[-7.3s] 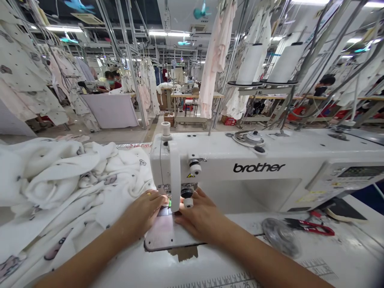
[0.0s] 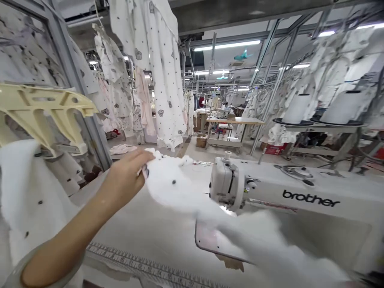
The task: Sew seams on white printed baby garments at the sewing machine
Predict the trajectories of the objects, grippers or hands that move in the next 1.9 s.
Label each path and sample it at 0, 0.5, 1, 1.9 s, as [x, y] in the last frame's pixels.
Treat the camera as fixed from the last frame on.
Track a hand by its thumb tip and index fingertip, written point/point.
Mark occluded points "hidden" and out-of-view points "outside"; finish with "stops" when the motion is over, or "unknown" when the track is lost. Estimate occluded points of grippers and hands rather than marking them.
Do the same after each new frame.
white printed yoke piece with ruffles: [210, 212] [172, 237] [166, 227] [176, 219]
left hand: [144, 168]/[155, 163] [179, 189]/[182, 190] [191, 210]/[195, 195] [205, 233]/[221, 228]

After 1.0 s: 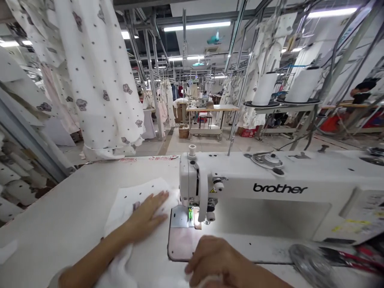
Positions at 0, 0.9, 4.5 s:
white printed yoke piece with ruffles: [123, 252] [140, 236] [136, 231]
left hand: [165, 215]/[169, 196] [178, 241]/[194, 231] [182, 238]/[196, 241]
right hand: [200, 283]/[190, 279] [194, 258]/[196, 244] [203, 278]/[204, 263]

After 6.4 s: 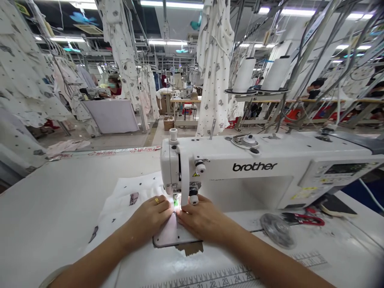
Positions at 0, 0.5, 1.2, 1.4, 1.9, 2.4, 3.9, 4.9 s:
white printed yoke piece with ruffles: [123, 212] [123, 210] [122, 209] [121, 210] [104, 237] [99, 233] [105, 225] [108, 218]
left hand: [171, 212]/[174, 215] [165, 212]/[179, 209] [163, 209]/[176, 203] [164, 208]/[171, 202] [137, 174]/[139, 170] [163, 221]/[159, 220] [158, 227]/[180, 214] [162, 215]/[177, 205]
right hand: [180, 218]/[181, 218] [179, 219]/[181, 214] [181, 220]/[179, 213] [182, 220]/[180, 212] [186, 215]/[184, 211] [181, 237]/[177, 231] [180, 224]/[178, 219] [181, 226]/[180, 220]

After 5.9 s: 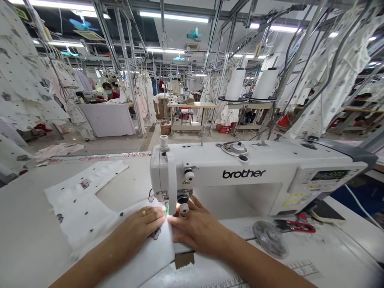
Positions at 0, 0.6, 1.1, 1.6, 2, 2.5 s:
white printed yoke piece with ruffles: [96, 226] [91, 226] [85, 238] [116, 252] [105, 260] [102, 258]
right hand: [172, 241]/[169, 222] [174, 233]/[173, 222] [171, 244]/[166, 234] [160, 287]/[154, 253] [167, 255]/[165, 235] [170, 251]/[165, 235]

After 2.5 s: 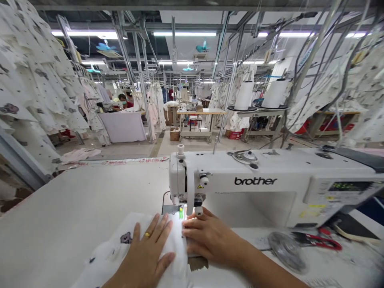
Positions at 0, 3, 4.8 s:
white printed yoke piece with ruffles: [126, 252] outside hidden
large white printed fabric panel: hidden outside [129, 236]
left hand: [170, 251]/[174, 224] [95, 161]/[92, 162] [174, 219]/[171, 223]

